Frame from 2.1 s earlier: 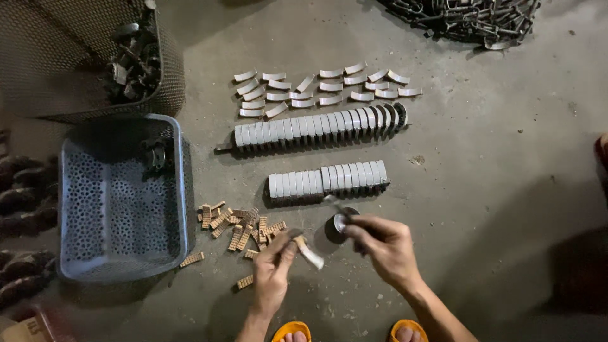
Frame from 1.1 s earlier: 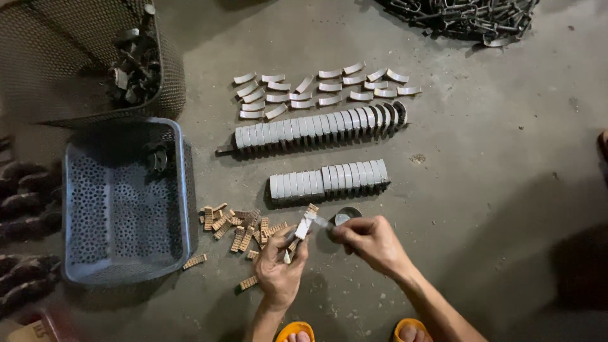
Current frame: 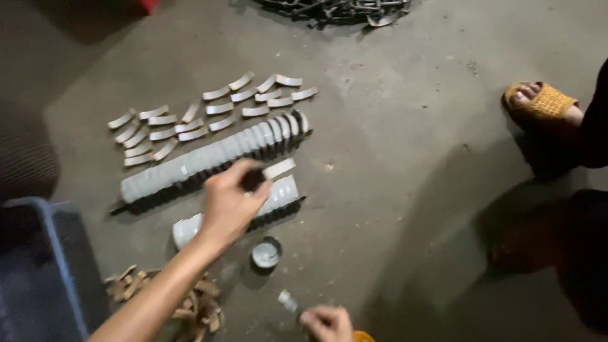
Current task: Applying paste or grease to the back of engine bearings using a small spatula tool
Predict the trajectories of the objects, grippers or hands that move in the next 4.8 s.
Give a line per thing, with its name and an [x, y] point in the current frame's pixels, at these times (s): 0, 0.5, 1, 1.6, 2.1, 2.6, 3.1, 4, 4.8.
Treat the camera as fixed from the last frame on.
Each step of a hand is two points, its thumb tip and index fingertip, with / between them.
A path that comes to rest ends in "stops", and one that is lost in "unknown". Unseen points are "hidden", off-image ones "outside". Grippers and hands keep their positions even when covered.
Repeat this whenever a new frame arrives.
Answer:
small metal spatula: [293, 306] [308, 311] [307, 292] [322, 277] [316, 227] [308, 245] [293, 255] [303, 265] [295, 267]
small round paste cup: [267, 254] [267, 254] [267, 254] [267, 254] [267, 254] [278, 249] [280, 267] [282, 254] [282, 252]
curved bearing shell: [278, 169] [335, 144] stops
left hand: [267, 188]/[264, 170] [320, 157]/[319, 147] [229, 314]/[225, 304] [317, 338]/[314, 331] [302, 284]/[278, 269] [299, 265]/[263, 237] [278, 277]/[269, 247] [295, 268]/[263, 244] [180, 269]/[154, 262]
right hand: [305, 318]/[305, 323] [321, 320]/[318, 320] [320, 309]/[317, 299] [333, 297]/[332, 283] [329, 238]/[326, 227] [319, 254]/[316, 244] [310, 266]/[304, 253] [315, 272]/[316, 273] [308, 275]/[309, 271]

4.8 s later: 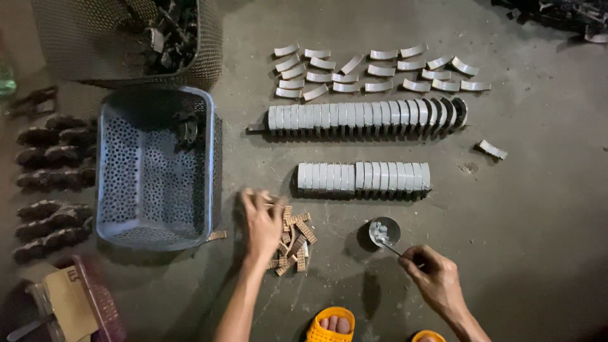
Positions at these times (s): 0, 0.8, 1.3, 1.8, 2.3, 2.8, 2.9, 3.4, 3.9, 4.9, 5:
small metal spatula: [392, 249] [401, 245] [427, 223] [440, 221] [435, 215] [436, 213] [414, 212] [445, 199] [441, 220] [521, 242] [514, 241]
curved bearing shell: [218, 235] [218, 256] [395, 217] [439, 222] [429, 217] [417, 247] [425, 252] [430, 223] [419, 215] [489, 160] [486, 155]
left hand: [283, 203]/[264, 187] [215, 270]/[206, 263] [372, 230]/[366, 222] [408, 236]/[403, 224] [403, 235]/[394, 232] [395, 228]/[407, 215] [400, 229]/[410, 210] [403, 239]/[398, 228] [399, 233]/[392, 220] [465, 166]/[470, 157] [457, 164]/[460, 148]
right hand: [404, 263]/[406, 259] [408, 260]/[411, 245] [437, 239]/[424, 243] [448, 235]/[441, 235] [444, 230]/[441, 228] [442, 238]/[438, 222] [426, 236]/[422, 223] [450, 224]/[443, 216] [449, 240]/[443, 233] [525, 264]/[516, 257] [520, 266]/[514, 258]

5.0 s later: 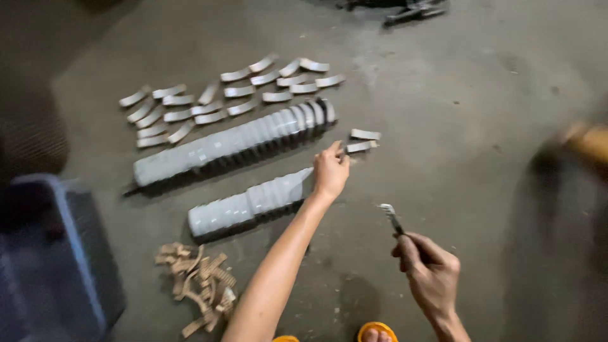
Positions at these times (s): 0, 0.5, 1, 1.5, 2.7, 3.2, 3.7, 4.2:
small metal spatula: [394, 221] [343, 228] [332, 241] [292, 252] [291, 240] [306, 218] [304, 248] [309, 248]
curved bearing shell: [171, 249] [166, 254] [161, 259] [277, 240] [291, 273] [301, 254] [287, 243] [290, 244]
left hand: [343, 159]/[342, 144] [163, 258]/[162, 246] [159, 275]/[148, 264] [278, 270]/[265, 267] [282, 261]/[285, 240] [298, 275]/[291, 263] [287, 267]/[273, 263] [290, 267]/[278, 267]
right hand: [404, 244]/[399, 237] [355, 246]/[351, 239] [343, 260]/[339, 253] [304, 265]/[300, 273] [306, 260]/[296, 248] [314, 242]/[311, 235] [316, 257]/[312, 260] [323, 261]/[321, 259]

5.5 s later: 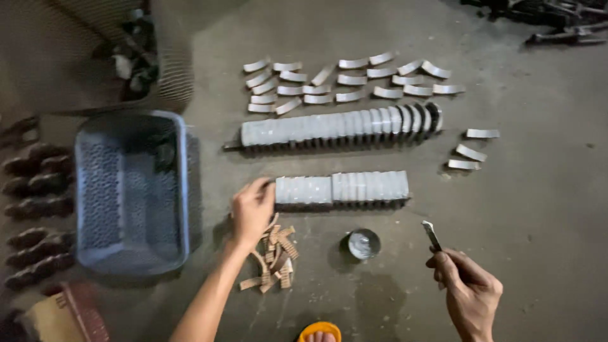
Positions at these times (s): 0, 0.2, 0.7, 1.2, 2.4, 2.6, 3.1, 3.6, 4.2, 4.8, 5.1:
small metal spatula: [433, 238] [415, 241] [402, 238] [361, 243] [359, 230] [380, 213] [381, 233] [384, 246] [448, 222] [453, 256] [428, 252]
curved bearing shell: hidden hidden [237, 223] [351, 233] [360, 270] [366, 252] [359, 233] [358, 228] [377, 209] [491, 117] [491, 117]
left hand: [275, 188]/[272, 180] [231, 213]/[235, 196] [235, 238]/[228, 225] [344, 254]/[332, 249] [353, 251]/[362, 240] [356, 256]/[355, 234] [356, 253]/[349, 243] [352, 250]/[341, 246] [368, 225]/[367, 210] [462, 122]/[464, 105] [299, 172]/[296, 162]
right hand: [442, 259]/[436, 254] [424, 260]/[419, 255] [410, 258]/[405, 253] [372, 256]/[365, 263] [374, 255]/[367, 241] [384, 241]/[381, 232] [390, 252]/[382, 254] [395, 261]/[390, 256] [454, 241]/[441, 242] [462, 276]/[453, 273] [436, 269]/[426, 267]

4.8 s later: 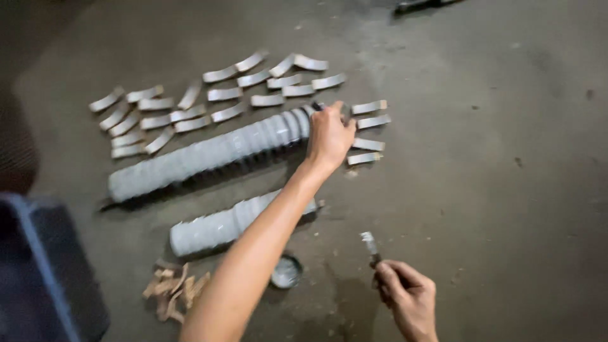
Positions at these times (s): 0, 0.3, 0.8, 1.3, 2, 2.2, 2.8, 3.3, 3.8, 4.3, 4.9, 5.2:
small metal spatula: [372, 251] [348, 257] [318, 272] [304, 268] [288, 274] [295, 270] [298, 258] [277, 264] [296, 233] [288, 267] [288, 268] [294, 272]
curved bearing shell: [152, 287] [157, 289] [167, 292] [176, 296] [268, 273] [265, 272] [271, 270] [281, 300] [283, 275] [268, 263] [261, 269] [263, 266]
left hand: [348, 125]/[346, 108] [201, 216]/[195, 206] [179, 266]/[174, 254] [170, 294]/[164, 280] [270, 296]/[257, 292] [268, 292]/[256, 289] [274, 294]/[260, 295] [274, 281]/[280, 263] [281, 293]/[274, 280] [269, 282]/[257, 279] stops
right hand: [383, 269]/[376, 268] [357, 271]/[350, 271] [328, 289]/[327, 294] [316, 283]/[317, 271] [301, 284]/[297, 293] [307, 280]/[308, 289] [307, 270]/[305, 271] [293, 281]/[285, 269] [307, 259]/[302, 253] [302, 278]/[301, 289] [301, 280]/[300, 268] [309, 286]/[303, 280]

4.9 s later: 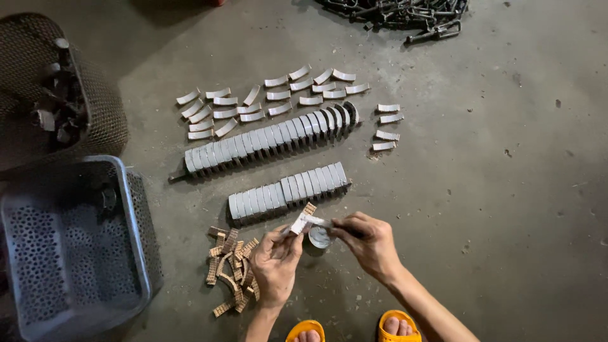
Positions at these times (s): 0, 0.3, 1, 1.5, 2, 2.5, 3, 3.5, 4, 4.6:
small metal spatula: [323, 223] [329, 225] [375, 204] [426, 211] [353, 233] [351, 239] [341, 234] [344, 239] [333, 239] [337, 246]
small round paste cup: [320, 235] [320, 235] [320, 235] [320, 235] [320, 235] [322, 238] [330, 233] [333, 237] [318, 234] [318, 234]
curved bearing shell: [303, 219] [304, 219] [310, 210] [397, 156] [389, 160] stops
left hand: [303, 241]/[295, 227] [304, 240]/[296, 230] [309, 228]/[299, 215] [385, 163]/[387, 156] [338, 263]/[302, 233] [334, 254]/[307, 221] [323, 249]/[325, 214] [325, 249]/[330, 220] [290, 255]/[279, 234] [209, 244]/[213, 233]
right hand: [335, 233]/[334, 223] [342, 237]/[337, 233] [385, 217]/[378, 225] [434, 225]/[422, 229] [367, 245]/[367, 240] [366, 246]/[365, 243] [353, 235]/[354, 241] [355, 240]/[355, 245] [351, 248]/[347, 247] [350, 254]/[349, 244]

